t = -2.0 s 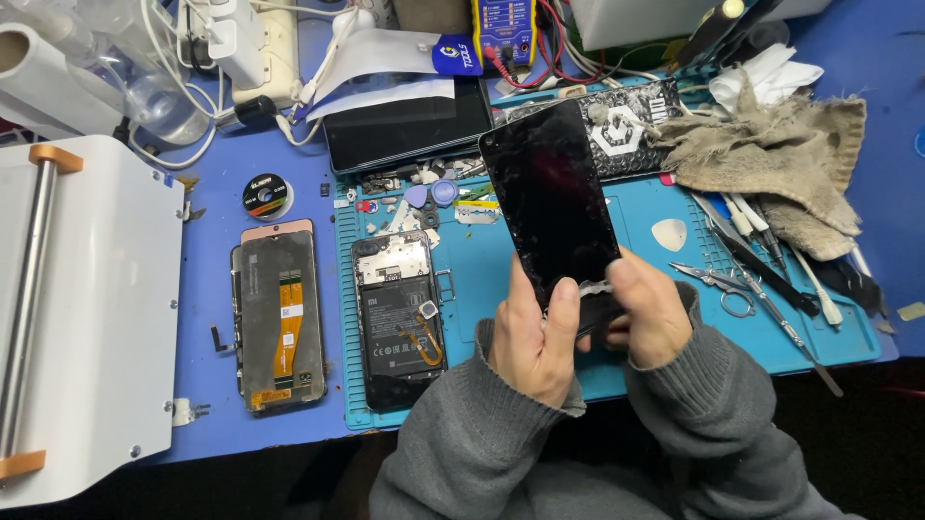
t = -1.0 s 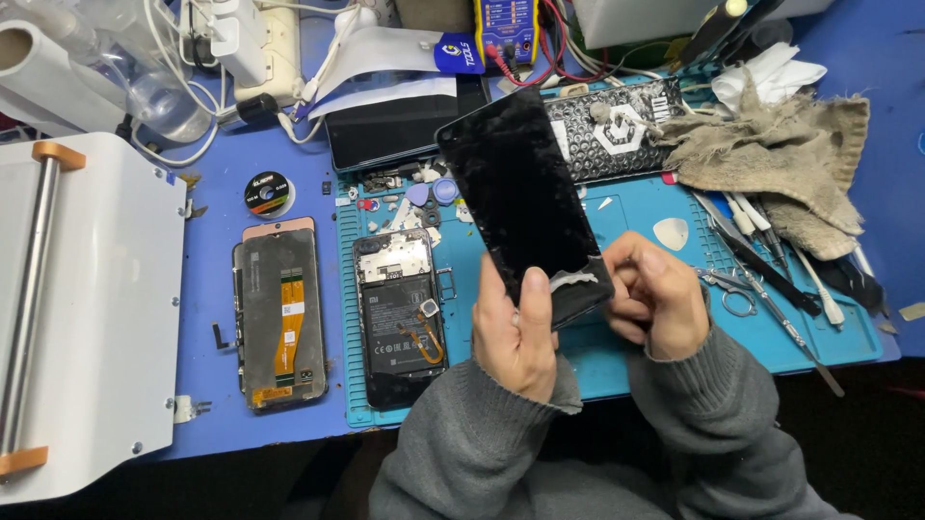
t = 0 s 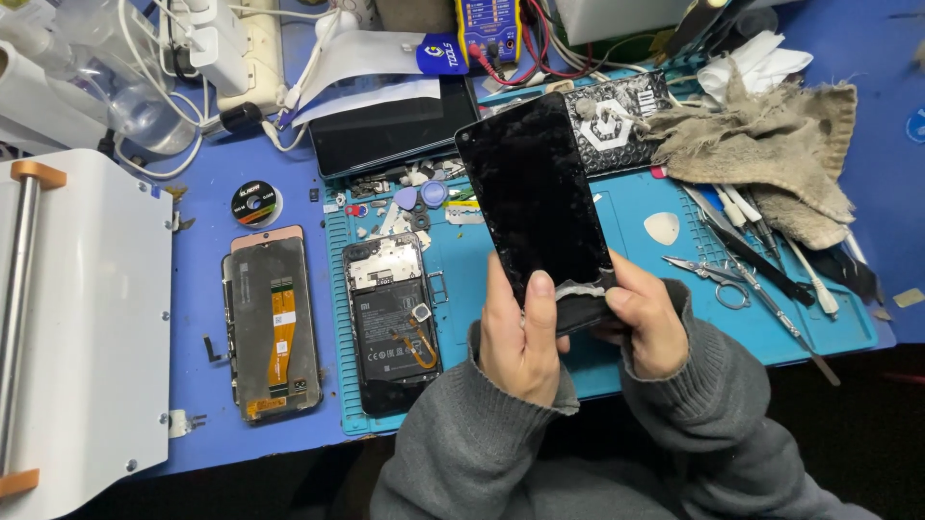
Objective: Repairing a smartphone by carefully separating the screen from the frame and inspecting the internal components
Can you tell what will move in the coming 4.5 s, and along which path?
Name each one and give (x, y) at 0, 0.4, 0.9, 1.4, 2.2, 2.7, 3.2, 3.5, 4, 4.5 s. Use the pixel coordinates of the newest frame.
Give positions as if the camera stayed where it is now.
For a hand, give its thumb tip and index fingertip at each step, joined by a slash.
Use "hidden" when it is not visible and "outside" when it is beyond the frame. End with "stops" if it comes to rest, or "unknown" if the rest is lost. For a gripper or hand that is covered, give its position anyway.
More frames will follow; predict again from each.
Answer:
black smartphone display panel: (538, 211) (534, 215) (541, 218) (544, 224) (519, 208) (522, 209) (527, 215) (517, 210) (529, 206) (521, 219)
left hand: (540, 279)/(502, 231) (550, 279)/(486, 229) (536, 281)/(540, 244) (534, 281)/(538, 245) (539, 288)/(498, 244) (543, 292)/(486, 255) (539, 278)/(474, 244) (544, 292)/(482, 257) (541, 301)/(486, 258) (516, 284)/(508, 245)
right hand: (604, 289)/(568, 264) (590, 280)/(555, 268) (614, 285)/(594, 319) (606, 286)/(583, 312) (606, 268)/(579, 297) (611, 275)/(576, 302) (574, 291)/(540, 240) (600, 264)/(586, 316) (619, 275)/(604, 323) (596, 307)/(582, 304)

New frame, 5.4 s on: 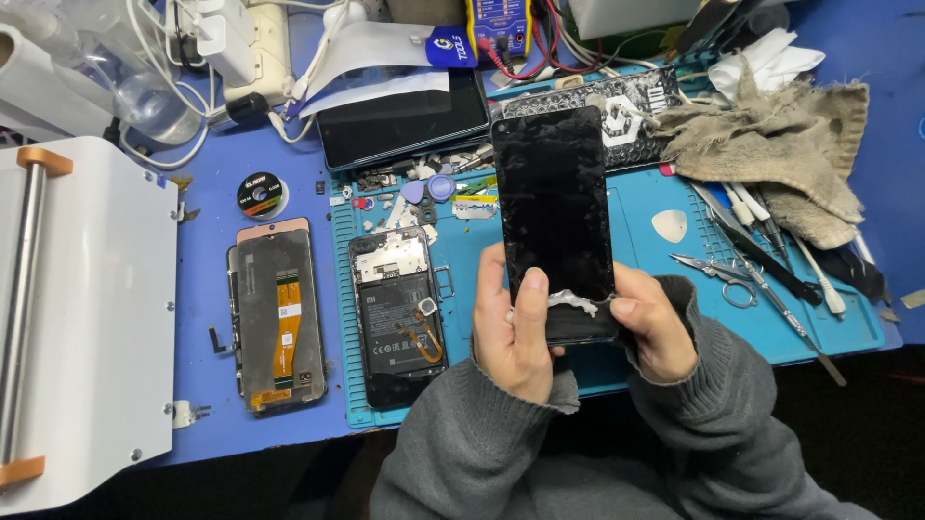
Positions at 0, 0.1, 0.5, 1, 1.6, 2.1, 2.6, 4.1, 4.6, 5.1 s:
black smartphone display panel: (556, 224) (533, 215) (516, 220) (546, 235) (522, 250) (525, 229) (556, 272) (518, 218) (517, 227) (501, 239)
left hand: (533, 275)/(546, 248) (517, 268)/(524, 242) (545, 325)/(522, 245) (625, 374)/(525, 226) (531, 249)/(514, 224) (537, 260)/(539, 271) (568, 283)/(538, 212) (551, 267)/(538, 260) (550, 264)/(532, 268) (524, 265)/(522, 259)
right hand: (604, 310)/(561, 303) (637, 284)/(570, 286) (624, 268)/(600, 301) (617, 263)/(614, 306) (632, 269)/(589, 287) (617, 253)/(577, 284) (615, 295)/(621, 290) (619, 274)/(605, 259) (594, 249)/(609, 294) (587, 259)/(578, 286)

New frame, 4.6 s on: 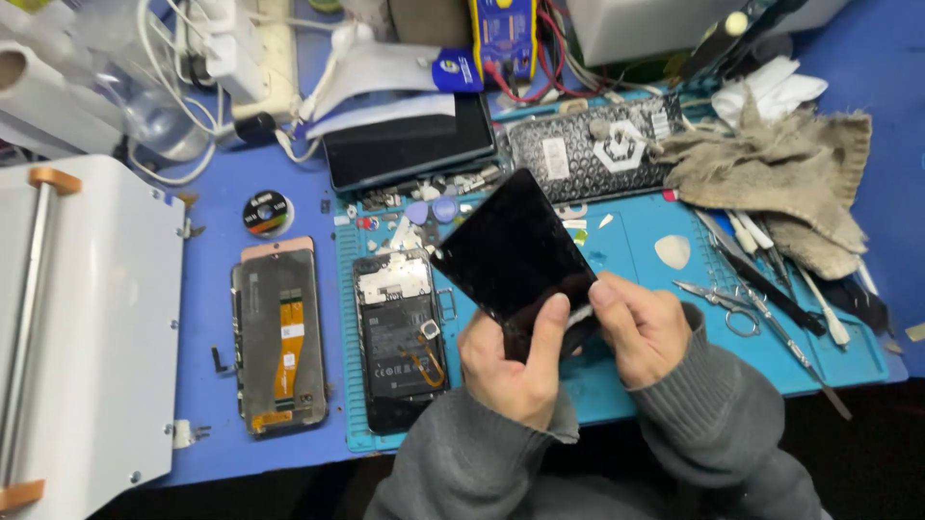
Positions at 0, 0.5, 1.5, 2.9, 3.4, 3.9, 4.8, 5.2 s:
black smartphone display panel: (523, 264) (507, 276) (494, 284) (469, 299) (468, 300) (469, 298) (463, 307) (460, 301)
left hand: (555, 305)/(538, 306) (530, 305)/(527, 297) (510, 323)/(513, 257) (414, 334)/(513, 257) (412, 342)/(513, 261) (416, 346)/(513, 261) (412, 351)/(509, 257) (409, 335)/(511, 263)
right hand: (599, 288)/(614, 332) (592, 295)/(583, 322) (582, 302)/(559, 319) (561, 323)/(540, 348) (566, 319)/(567, 359) (560, 312)/(563, 351) (563, 321)/(530, 339) (558, 313)/(580, 351)

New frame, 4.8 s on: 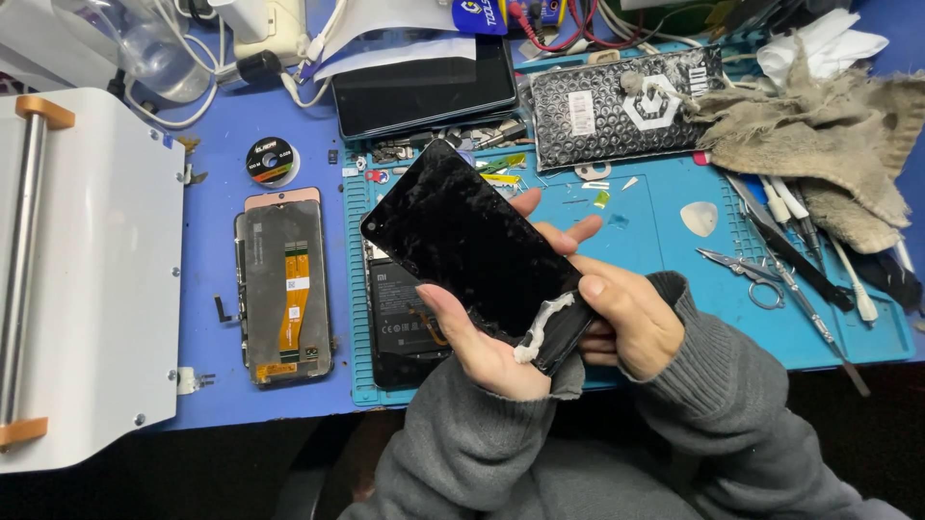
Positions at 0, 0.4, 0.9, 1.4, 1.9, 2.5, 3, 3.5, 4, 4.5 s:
left hand: (425, 296)/(533, 199) (421, 279)/(535, 206) (432, 301)/(552, 218) (423, 287)/(540, 216) (425, 287)/(543, 210) (419, 292)/(526, 209) (408, 289)/(512, 200) (413, 287)/(526, 205) (413, 289)/(526, 203) (416, 286)/(534, 208)
right hand: (582, 273)/(545, 292) (577, 265)/(597, 306) (607, 265)/(571, 291) (592, 293)/(575, 255) (582, 289)/(538, 302) (581, 284)/(567, 323) (581, 298)/(533, 278) (581, 284)/(584, 330) (576, 279)/(579, 325) (578, 272)/(581, 324)

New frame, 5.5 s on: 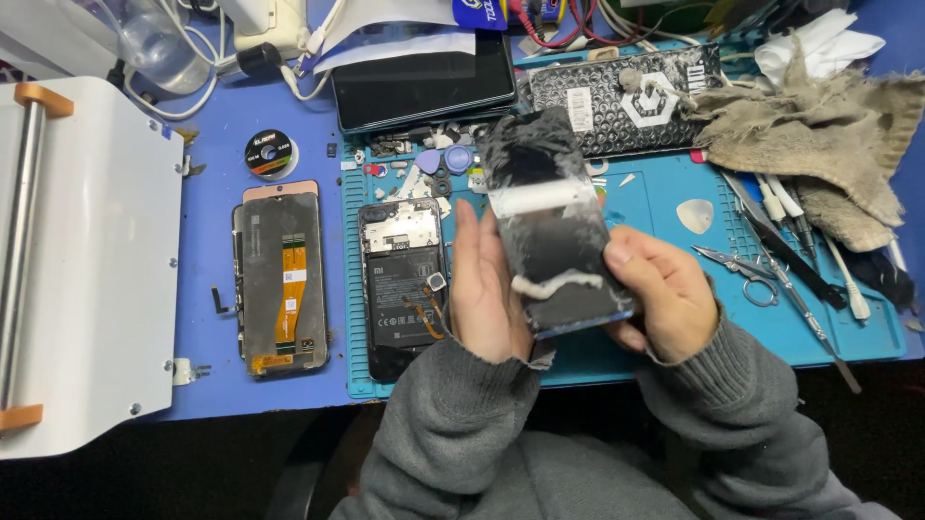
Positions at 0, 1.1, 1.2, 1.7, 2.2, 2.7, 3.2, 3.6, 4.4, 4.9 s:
black smartphone display panel: (555, 221) (653, 173) (659, 173) (630, 163) (598, 183) stops
left hand: (458, 220)/(530, 184) (597, 272)/(592, 241) (592, 261)/(586, 213) (592, 255)/(546, 172) (616, 273)/(555, 207) (617, 271)/(555, 207) (619, 270)/(563, 211) (645, 286)/(553, 199) (610, 266)/(556, 207) (618, 278)/(558, 211)
right hand: (611, 241)/(592, 268) (658, 258)/(630, 231) (663, 250)/(633, 231) (640, 227)/(616, 247) (651, 231)/(647, 281) (652, 233)/(638, 278) (653, 228)/(644, 279) (661, 231)/(652, 287) (661, 231)/(647, 281) (668, 235)/(634, 282)

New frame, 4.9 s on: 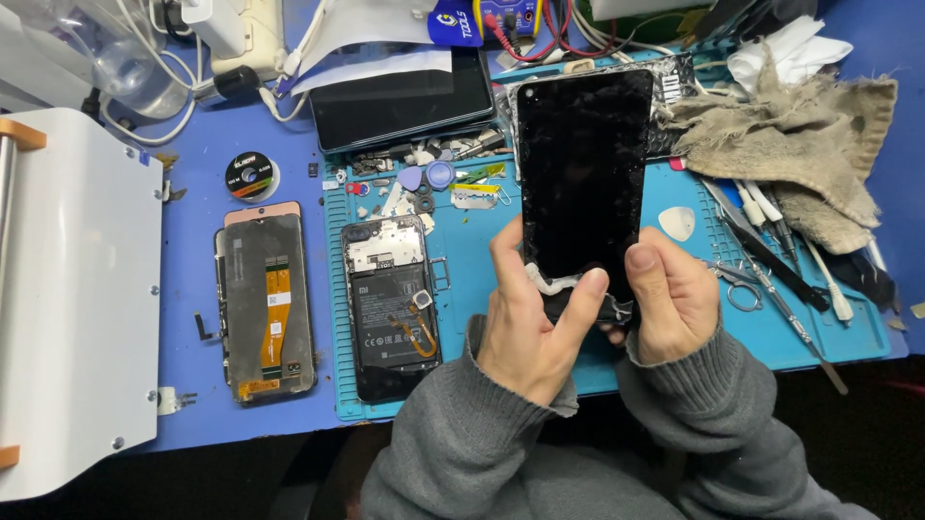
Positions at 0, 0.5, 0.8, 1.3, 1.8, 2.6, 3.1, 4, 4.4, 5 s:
black smartphone display panel: (582, 199) (584, 199) (585, 198) (582, 197) (598, 192) (619, 186) (617, 188) (609, 183) (608, 190) (603, 191)
left hand: (598, 294)/(538, 228) (609, 312)/(539, 225) (582, 276)/(535, 217) (581, 284)/(545, 223) (588, 288)/(539, 207) (577, 289)/(558, 248) (585, 275)/(567, 258) (572, 309)/(560, 237) (584, 270)/(563, 245) (602, 292)/(548, 230)
right hand: (647, 248)/(616, 296) (644, 246)/(615, 297) (644, 240)/(616, 292) (646, 237)/(616, 289) (661, 237)/(625, 281) (655, 238)/(612, 267) (655, 239)/(613, 268) (661, 229)/(620, 269) (655, 242)/(610, 275) (656, 241)/(608, 271)

